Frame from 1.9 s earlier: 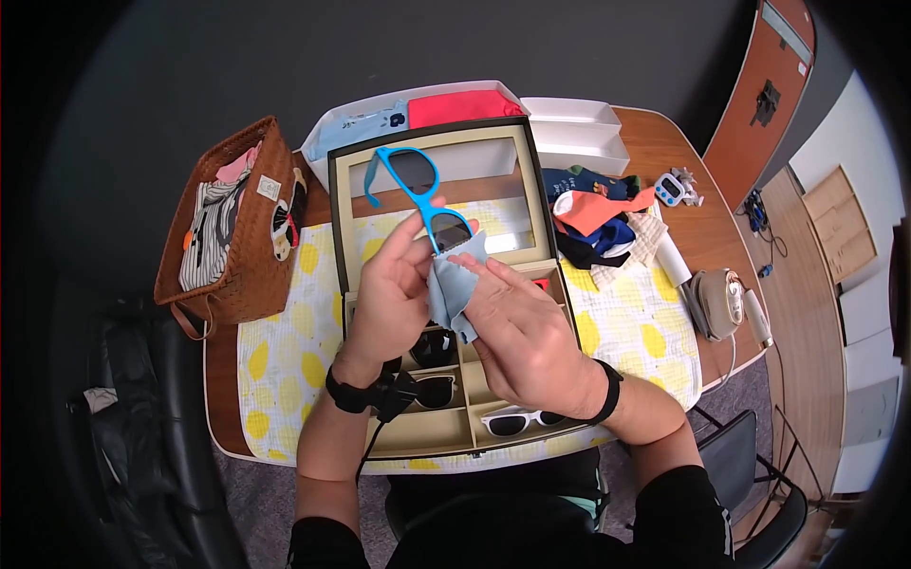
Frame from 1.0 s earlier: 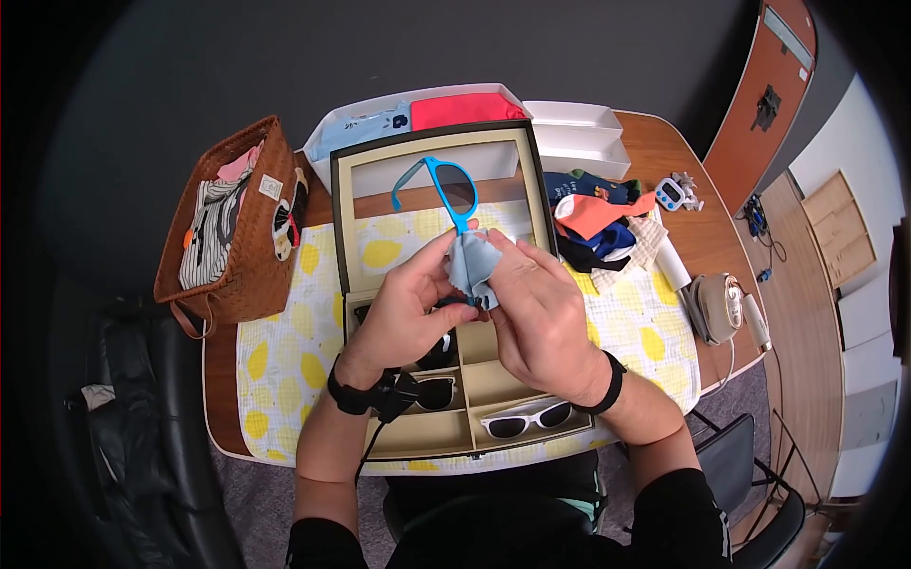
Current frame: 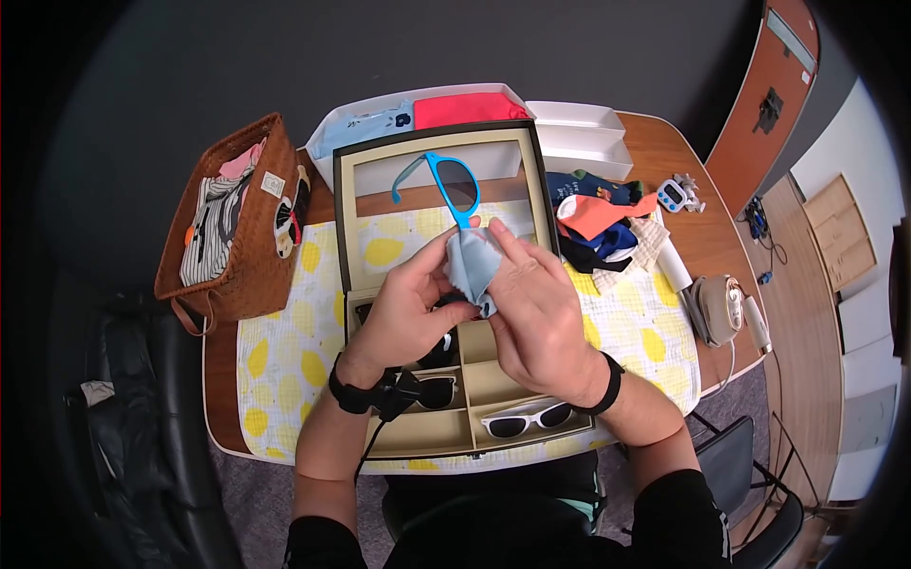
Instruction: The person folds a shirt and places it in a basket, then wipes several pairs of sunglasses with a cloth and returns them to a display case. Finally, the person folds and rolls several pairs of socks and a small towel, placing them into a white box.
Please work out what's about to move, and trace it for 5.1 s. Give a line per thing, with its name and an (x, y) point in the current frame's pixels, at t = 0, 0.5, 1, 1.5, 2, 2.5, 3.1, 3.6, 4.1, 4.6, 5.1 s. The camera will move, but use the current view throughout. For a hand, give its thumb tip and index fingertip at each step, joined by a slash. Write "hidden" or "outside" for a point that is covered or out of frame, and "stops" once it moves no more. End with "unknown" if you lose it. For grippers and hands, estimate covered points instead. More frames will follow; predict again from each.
blue sunglasses: (463, 220) (428, 203) (445, 218) (458, 230) (478, 246) (480, 233) (490, 237) (478, 248) (471, 254) (457, 256) (455, 261)
light blue cleaning cloth: (473, 266) (459, 281) (501, 258) (516, 273) (534, 240) (540, 236) (515, 226) (499, 234) (486, 244) (480, 260) (475, 265)
left hand: (472, 304)/(461, 219) (460, 280)/(439, 196) (471, 307)/(464, 221) (391, 202)/(470, 248) (484, 263)/(488, 256) (484, 242)/(470, 235) (500, 246)/(502, 237) (503, 266)/(510, 259) (500, 266)/(503, 252) (491, 264)/(487, 247) (498, 274)/(491, 250)
right hand: (493, 307)/(483, 272) (492, 318)/(483, 289) (518, 250)/(507, 254) (512, 239)/(504, 250) (560, 207)/(531, 206) (540, 226)/(522, 222) (516, 244)/(506, 266) (502, 265)/(494, 278) (489, 278)/(495, 296) (486, 302)/(500, 312) (483, 310)/(490, 311)

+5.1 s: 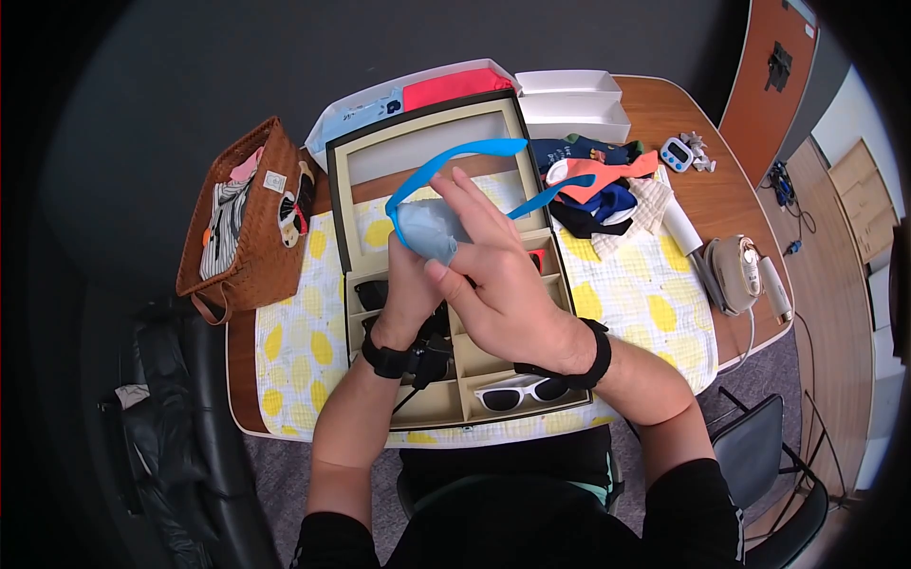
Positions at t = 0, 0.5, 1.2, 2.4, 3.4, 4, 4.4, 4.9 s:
light blue cleaning cloth: (428, 229) (423, 237) (432, 232) (435, 229) (445, 227) (444, 242) (437, 240) (442, 224)
right hand: (436, 272)/(451, 274) (434, 280)/(446, 275) (441, 275)/(458, 280) (439, 269)/(450, 265) (451, 260)/(465, 267) (443, 261)/(441, 268) (447, 264)/(451, 264) (445, 255)/(455, 259)

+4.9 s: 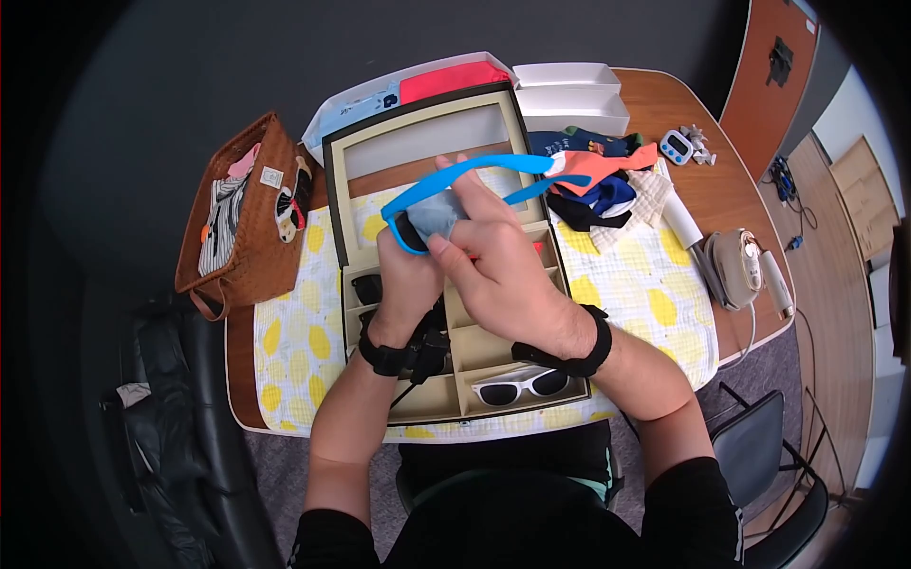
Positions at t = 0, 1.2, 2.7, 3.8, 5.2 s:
blue sunglasses: (430, 230) (410, 202) (424, 208) (422, 207) (400, 206)
light blue cleaning cloth: (436, 216) (501, 192) (448, 200) (446, 194) (442, 193)
left hand: (459, 227)/(451, 205) (412, 197)/(415, 186) (432, 204)/(429, 195) (425, 201)/(425, 193) (407, 197)/(406, 188)
right hand: (439, 247)/(450, 252) (509, 173)/(514, 199) (450, 226)/(465, 239) stops

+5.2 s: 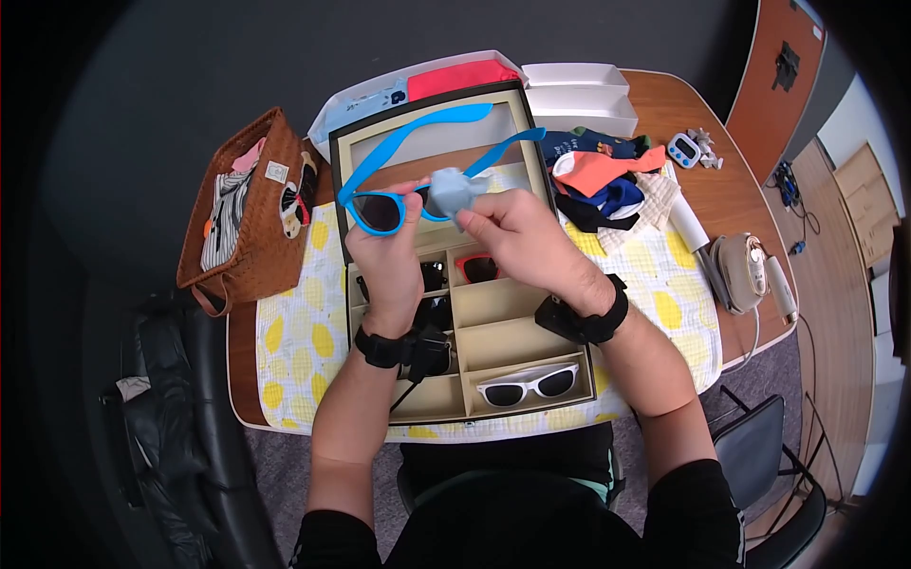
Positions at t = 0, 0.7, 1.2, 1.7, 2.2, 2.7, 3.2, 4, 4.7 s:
light blue cleaning cloth: (453, 191) (449, 195) (456, 208) (455, 195) (457, 190) (466, 219) (449, 200) (455, 197) (467, 200)
left hand: (417, 194)/(416, 186) (427, 196)/(426, 186) (423, 194)/(421, 186) (424, 196)/(424, 186) (421, 196)/(419, 188) (421, 196)/(420, 188) (424, 197)/(426, 191) (424, 198)/(422, 191) (395, 192)/(402, 185)
right hand: (462, 223)/(474, 241) (454, 217)/(474, 246) (467, 222)/(485, 243) (464, 216)/(476, 226) (466, 213)/(477, 227) (465, 222)/(481, 248) (456, 215)/(473, 244) (456, 228)/(466, 241) (552, 170)/(558, 181)

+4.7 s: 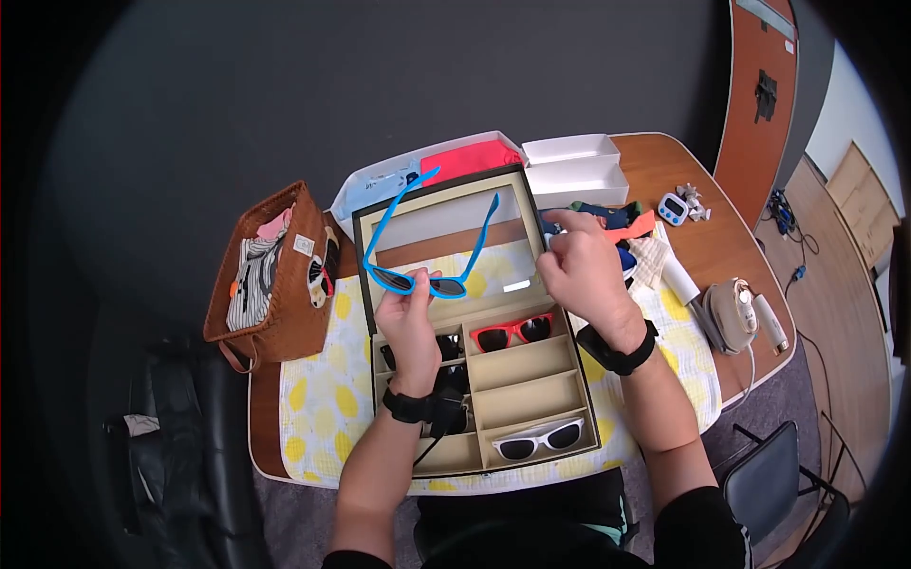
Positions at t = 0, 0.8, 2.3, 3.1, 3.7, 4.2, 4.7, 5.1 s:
blue sunglasses: (421, 283) (440, 281) (527, 392) (529, 396) stops
light blue cleaning cloth: (480, 282) (495, 287) hidden (579, 273) (576, 248) (536, 255) (508, 280) (488, 312)
red sunglasses: (512, 331) (512, 331) (512, 331) (512, 331) (512, 331) (517, 324) (415, 292) (409, 289)
left hand: (418, 274)/(423, 268) (444, 280)/(442, 274) (526, 401)/(528, 385) (533, 412)/(532, 398) (517, 329)/(516, 312) (502, 329)/(497, 321) (412, 294)/(411, 295) (404, 296)/(411, 290)
right hand: (550, 252)/(556, 260) (511, 305)/(517, 302) unknown

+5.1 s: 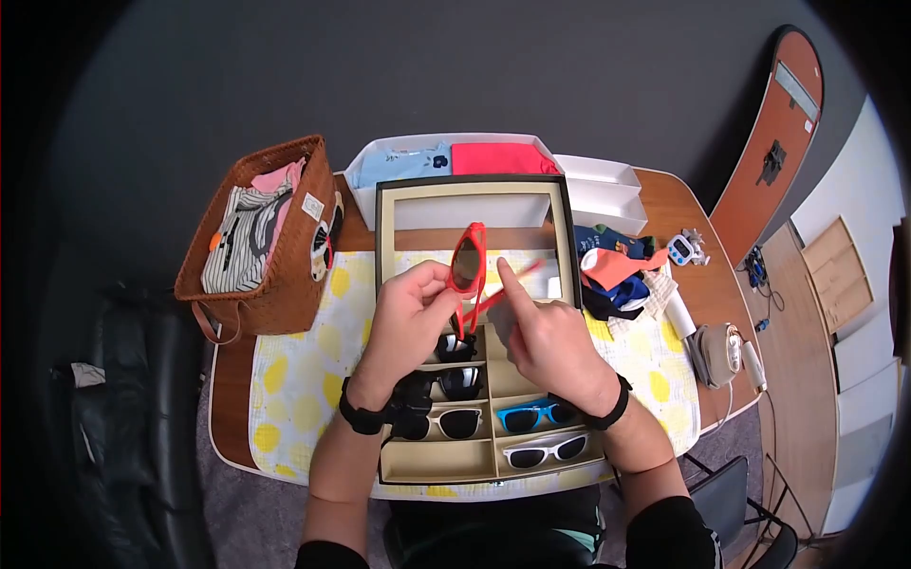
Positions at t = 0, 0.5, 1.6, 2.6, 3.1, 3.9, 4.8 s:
light blue cleaning cloth: (540, 322) (514, 366) (559, 311) (545, 294) (546, 271) (515, 280) (526, 271)
red sunglasses: (467, 284) (481, 276) (452, 263) (449, 257) (504, 296) (509, 315) (513, 310)
left hand: (460, 291)/(466, 286) (457, 284)/(461, 270) (421, 259)/(438, 265) (406, 254)/(440, 256) (473, 287)/(491, 304) (483, 304)/(493, 327) (473, 298)/(492, 324)
right hand: (522, 335)/(510, 264) (522, 353)/(489, 288) (560, 303)/(549, 256) (548, 279)/(551, 293) (548, 272)/(537, 279) (516, 318)/(514, 288) (526, 305)/(521, 277)

